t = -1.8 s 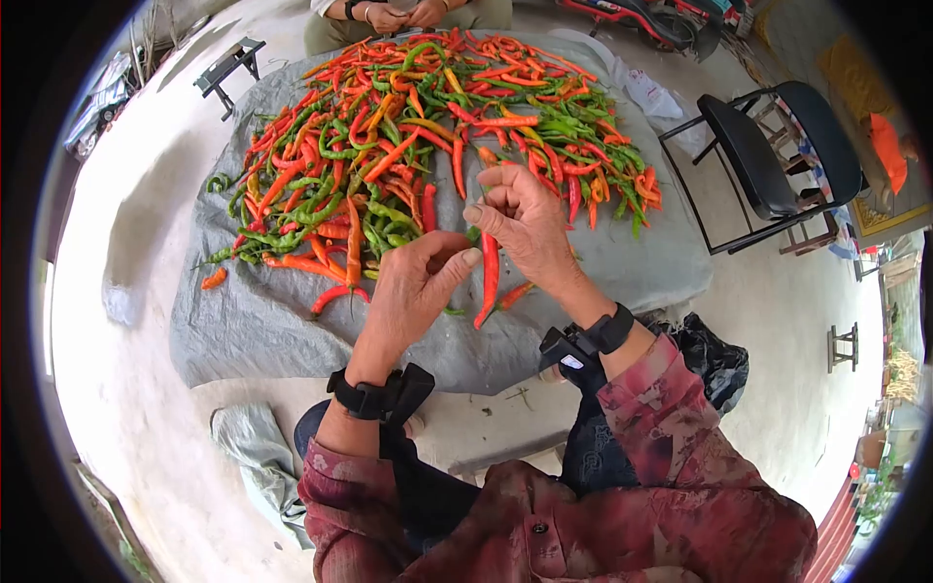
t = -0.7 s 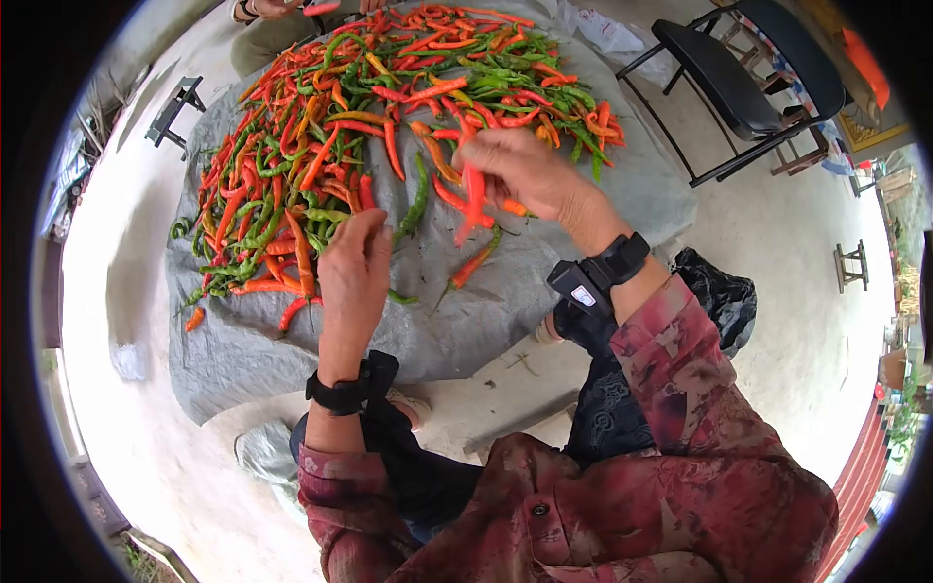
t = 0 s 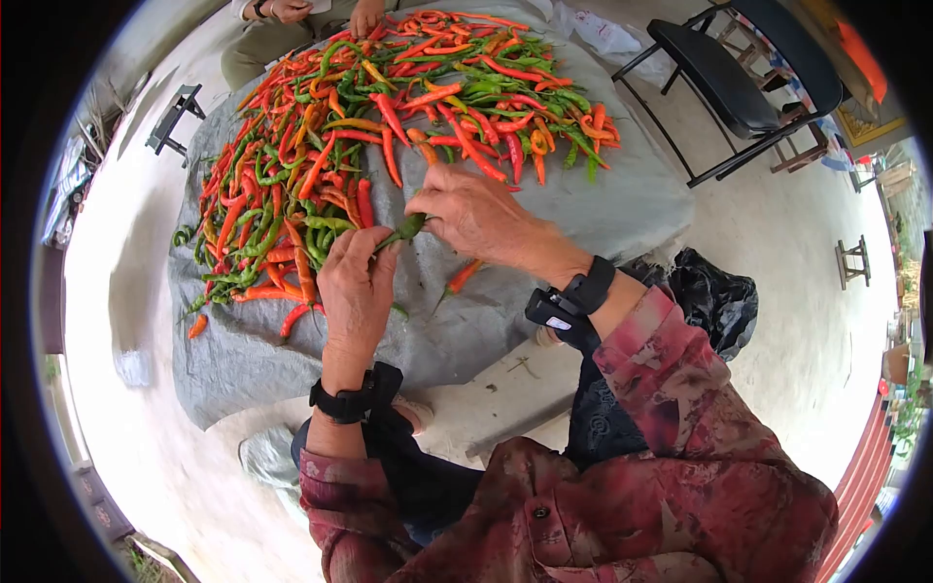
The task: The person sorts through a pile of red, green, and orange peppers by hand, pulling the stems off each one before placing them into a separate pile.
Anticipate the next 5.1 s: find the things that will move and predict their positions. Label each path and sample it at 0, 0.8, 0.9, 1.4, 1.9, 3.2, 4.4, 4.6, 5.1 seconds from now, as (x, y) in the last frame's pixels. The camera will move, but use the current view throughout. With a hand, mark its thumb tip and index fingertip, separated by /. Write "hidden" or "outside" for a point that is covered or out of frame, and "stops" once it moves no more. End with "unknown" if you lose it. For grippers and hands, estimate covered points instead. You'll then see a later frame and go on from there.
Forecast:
curved green pepper: (408, 227) (366, 246) (374, 247) (409, 189) hidden hidden hidden hidden hidden
left hand: (392, 247)/(386, 232) (309, 235)/(322, 226) (316, 233)/(328, 226) (391, 263)/(389, 262) (322, 258)/(320, 247) (276, 236)/(292, 217) (340, 233)/(340, 217) (277, 231)/(283, 212) (267, 268)/(275, 261)
right hand: (431, 229)/(416, 213) (463, 118)/(446, 128) (388, 229)/(398, 227) (400, 203)/(405, 216) (449, 208)/(452, 201) (368, 386)/(345, 354) (339, 363)/(348, 391) (332, 342)/(337, 387) (372, 223)/(357, 264)

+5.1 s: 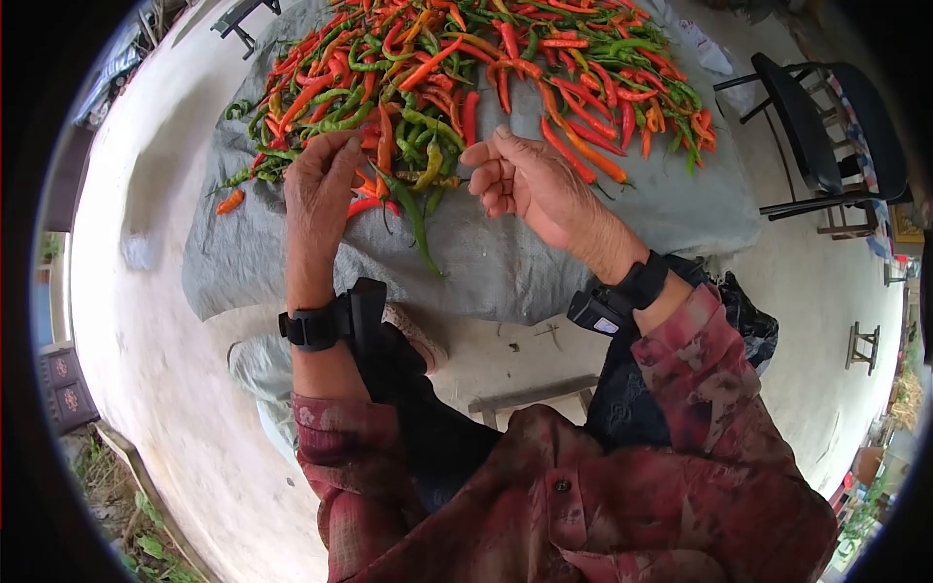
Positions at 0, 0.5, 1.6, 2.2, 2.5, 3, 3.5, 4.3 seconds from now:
yellow-green pepper: (432, 165) hidden (568, 64) hidden hidden hidden hidden hidden
olive-yellow pepper: (446, 182) hidden (462, 156) (487, 126) (525, 98) (592, 57) hidden hidden
long thin green pepper: (417, 226) (417, 226) (417, 226) (417, 226) (417, 226) (417, 226) (480, 215) (587, 133)
left hand: (354, 142)/(361, 140) (447, 161)/(433, 135) (443, 159)/(434, 146) (475, 138)/(473, 131) (478, 139)/(469, 143) (400, 151)/(393, 155) (467, 164)/(442, 146) (423, 177)/(402, 175)
right hand: (501, 127)/(464, 167) (501, 128)/(473, 165) (596, 68)/(568, 80) (494, 163)/(494, 146) (475, 208)/(488, 197) (617, 58)/(592, 69) (462, 191)/(477, 198) (586, 105)/(564, 111)

